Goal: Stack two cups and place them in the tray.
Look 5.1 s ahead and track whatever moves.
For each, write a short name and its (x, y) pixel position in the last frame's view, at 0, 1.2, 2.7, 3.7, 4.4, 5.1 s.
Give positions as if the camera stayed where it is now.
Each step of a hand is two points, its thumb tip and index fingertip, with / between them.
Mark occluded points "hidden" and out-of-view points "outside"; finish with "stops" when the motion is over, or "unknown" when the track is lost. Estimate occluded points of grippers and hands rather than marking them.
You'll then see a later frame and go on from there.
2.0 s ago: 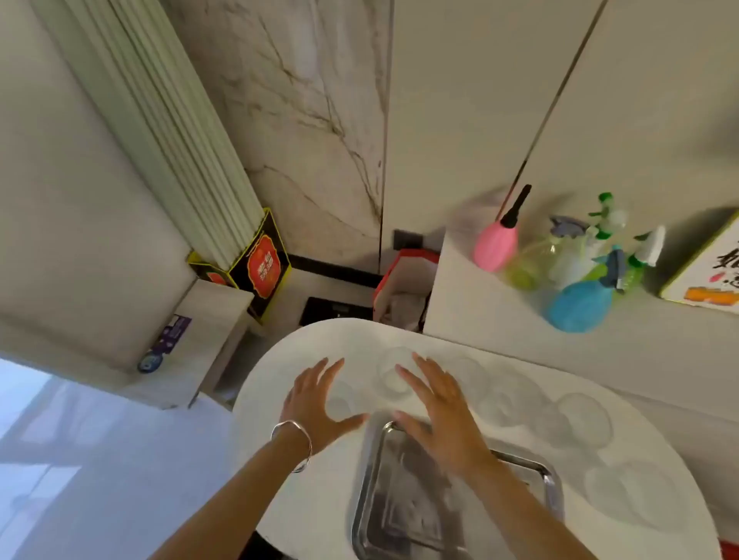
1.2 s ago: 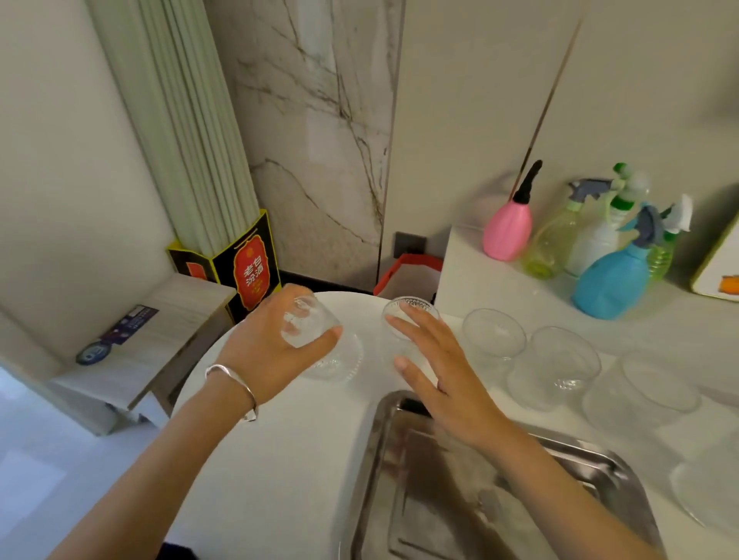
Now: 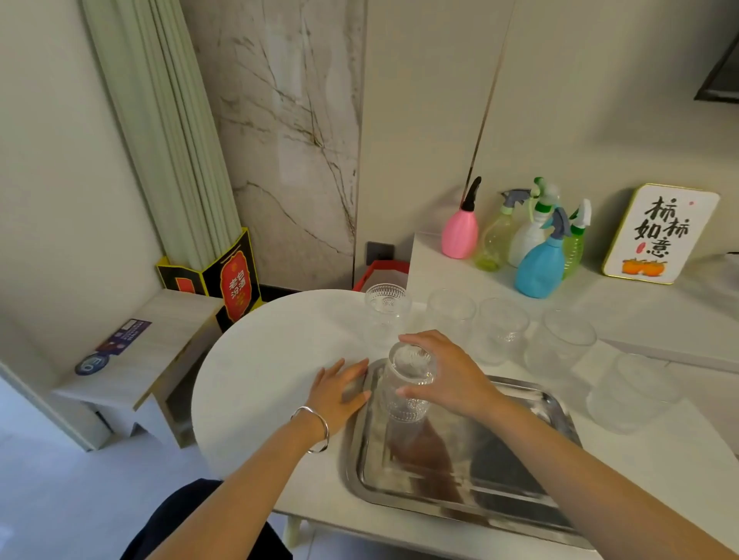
clear ribbed glass cup: (408, 381) (442, 393) stops
clear ribbed glass cup: (387, 313) (452, 271) (473, 392) stops
clear ribbed glass cup: (449, 316) (449, 316) (449, 316) (474, 251) (584, 355) (530, 402)
left hand: (369, 387)/(366, 357) (438, 261)/(420, 242) (441, 360)/(424, 335) (488, 252)/(446, 211) (505, 398)/(481, 328) (487, 403)/(472, 348)
right hand: (393, 390)/(396, 335) (481, 269)/(455, 270) (457, 402)/(460, 345) (542, 284)/(530, 276) (591, 348)/(601, 307) (521, 407)/(529, 357)

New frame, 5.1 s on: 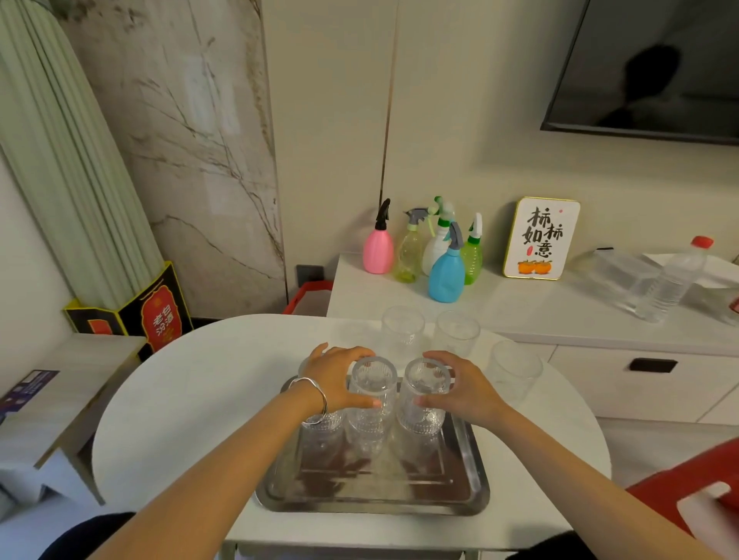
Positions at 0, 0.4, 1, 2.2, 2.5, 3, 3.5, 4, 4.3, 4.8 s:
clear ribbed glass cup: (402, 333) (402, 333) (402, 333) (402, 333) (402, 333) (402, 333) (402, 333) (402, 333) (402, 335) (402, 301)
clear ribbed glass cup: (512, 371) (512, 371) (512, 371) (313, 422) (306, 450) stops
left hand: (383, 401)/(374, 353) (384, 401)/(374, 354) (402, 379)/(388, 336) (316, 416)/(320, 367) (313, 452)/(315, 399) (314, 451)/(314, 396) (302, 432)/(300, 388) (391, 318)/(377, 298) (422, 328)/(397, 295) (408, 289)/(385, 263)
right hand: (412, 400)/(421, 355) (412, 401)/(420, 358) (475, 356)/(496, 322) (326, 390)/(307, 394) (318, 431)/(306, 431) (323, 433)/(312, 428) (334, 421)/(331, 412) (439, 323)/(449, 306) (443, 334)/(463, 311) (449, 307)/(464, 287)

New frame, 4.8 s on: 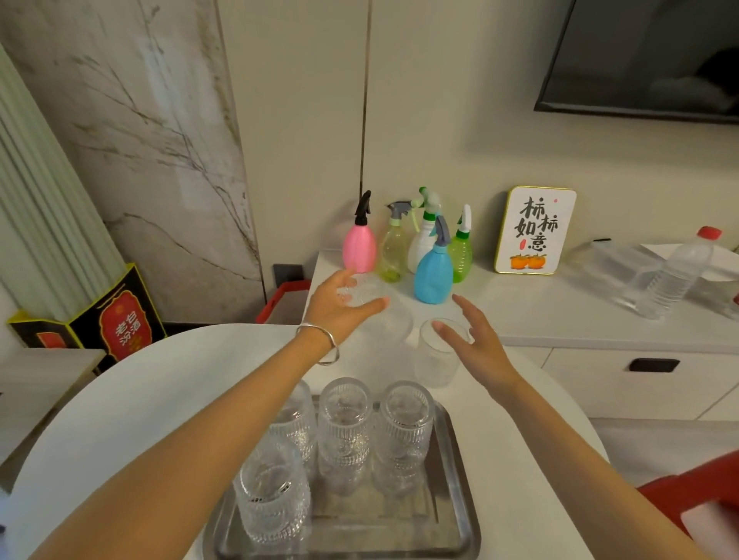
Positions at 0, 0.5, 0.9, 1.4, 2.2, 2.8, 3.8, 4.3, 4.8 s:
clear ribbed glass cup: (379, 312) (367, 343) (357, 456) (349, 494) (340, 498) stops
clear ribbed glass cup: (441, 351) (441, 351) (441, 351) (441, 351) (441, 351) (437, 350) (418, 396) (438, 474) (419, 498)
left hand: (385, 298)/(358, 267) (318, 335)/(329, 305) (309, 433)/(311, 383) (308, 437)/(308, 388) (311, 403)/(316, 372) (383, 346)/(384, 336) (407, 357)/(412, 320) (369, 451)/(367, 391) (367, 458)/(365, 397)
right hand: (432, 319)/(450, 292) (396, 347)/(394, 308) (366, 464)/(364, 387) (335, 517)/(332, 436) (359, 434)/(359, 402) (415, 342)/(450, 311) (415, 387)/(395, 356) (428, 500)/(442, 430) (402, 520)/(425, 452)

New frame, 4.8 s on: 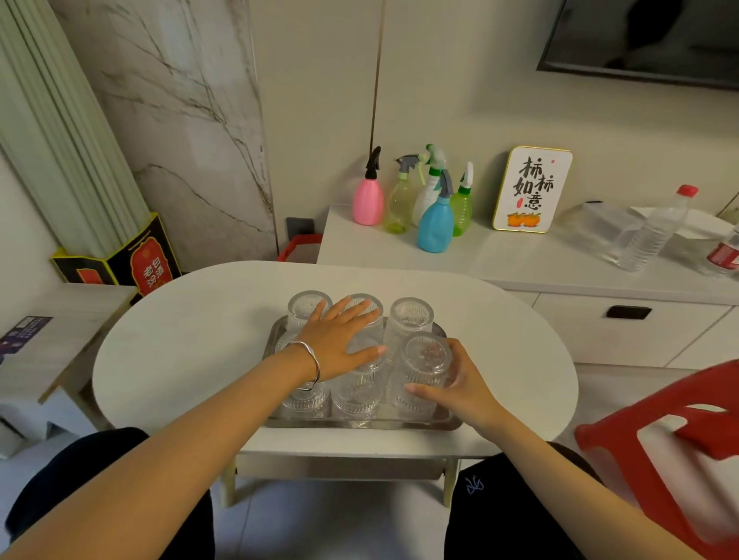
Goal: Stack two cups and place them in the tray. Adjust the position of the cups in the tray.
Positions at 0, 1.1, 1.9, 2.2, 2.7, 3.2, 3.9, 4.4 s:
clear ribbed glass cup: (305, 395) (299, 372) (290, 376) (269, 403) stops
left hand: (379, 347)/(378, 307) (311, 408)/(290, 314) (321, 393)/(286, 309) (360, 387)/(362, 308) (359, 390)/(368, 317) (351, 363)/(333, 283) (310, 315)/(297, 301) (312, 315)/(297, 300)
right hand: (406, 390)/(425, 348) (398, 408)/(426, 323) (393, 402)/(426, 318) (397, 397)/(387, 320) (396, 397)/(376, 335) (390, 387)/(406, 302) (411, 319)/(419, 310) (410, 319)/(420, 308)

